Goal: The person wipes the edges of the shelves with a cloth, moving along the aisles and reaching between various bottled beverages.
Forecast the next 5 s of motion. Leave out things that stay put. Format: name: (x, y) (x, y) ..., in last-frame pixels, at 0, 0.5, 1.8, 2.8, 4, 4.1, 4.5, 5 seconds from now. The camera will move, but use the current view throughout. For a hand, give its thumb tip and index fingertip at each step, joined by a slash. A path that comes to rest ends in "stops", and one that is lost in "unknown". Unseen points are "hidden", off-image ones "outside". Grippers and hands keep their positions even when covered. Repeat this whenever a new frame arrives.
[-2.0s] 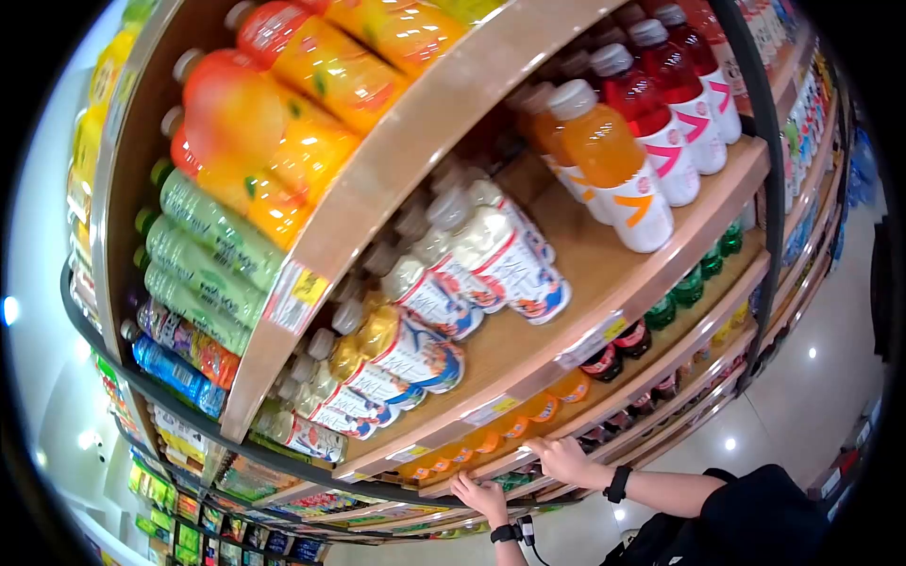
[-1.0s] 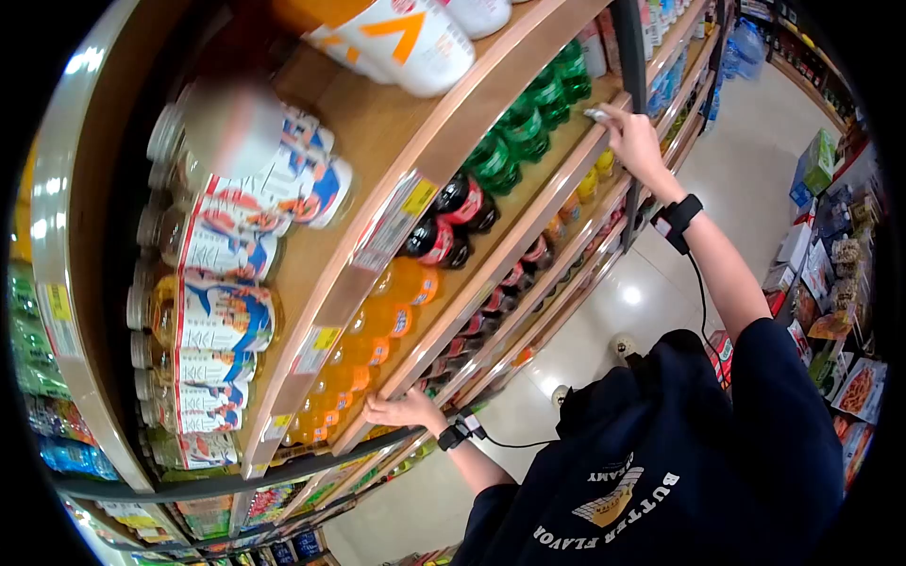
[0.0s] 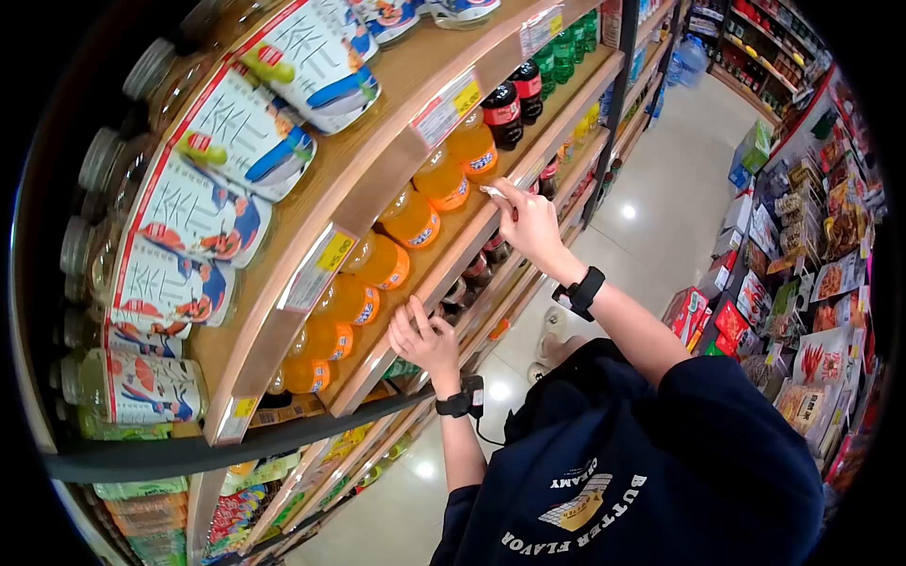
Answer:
small white cloth: (491, 191) (487, 194) (477, 205) (534, 138) hidden hidden hidden (540, 130)
right hand: (504, 201)/(497, 185) (495, 202)/(490, 189) (485, 211)/(478, 197) (541, 144)/(534, 132) (546, 132)/(537, 126) stops

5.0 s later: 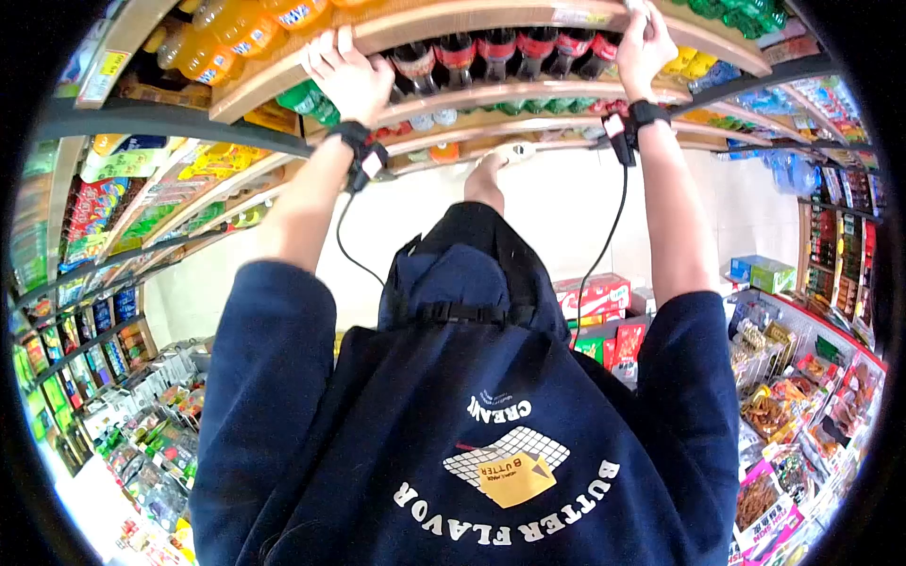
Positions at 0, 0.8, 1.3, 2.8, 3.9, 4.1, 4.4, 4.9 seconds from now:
small white cloth: (636, 6) (595, 1) (381, 20) (219, 104) (209, 110) (209, 110) (207, 112) (215, 106)
left hand: (371, 56)/(350, 26) (374, 54)/(355, 26) (303, 104)/(306, 73) (78, 395)/(65, 384) (100, 447)/(76, 408) (111, 466)/(88, 428) (112, 474)/(93, 443) (109, 476)/(98, 458)
right hand: (641, 8)/outside (598, 9)/outside (388, 27)/(390, 11) (224, 108)/(222, 95) (219, 113)/(214, 105) (218, 114)/(213, 106) (214, 114)/(212, 104) (219, 111)/(221, 98)

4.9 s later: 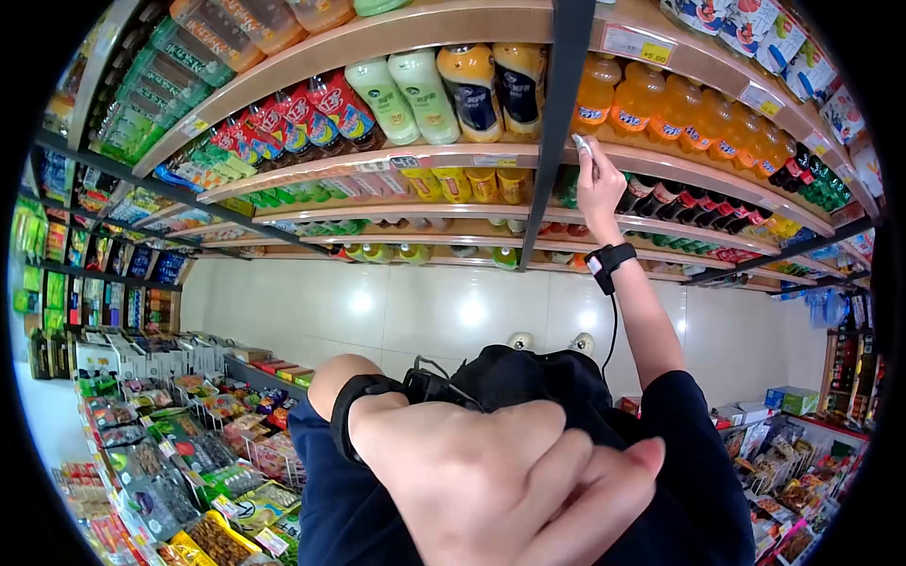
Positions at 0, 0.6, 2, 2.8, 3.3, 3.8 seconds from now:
small white cloth: (579, 141) (579, 140) (674, 160) (790, 201) (797, 205) (767, 189)
left hand: (610, 534)/(628, 495) (489, 343)/(449, 376) (578, 165)/(588, 139) (581, 160)/(597, 140) (578, 166)/(584, 144) (589, 172)/(593, 147)
right hand: (585, 149)/(586, 140) (585, 151)/(587, 141) (678, 172)/(682, 158) (792, 208)/(793, 204) (796, 209)/(799, 207) (766, 189)/(763, 190)

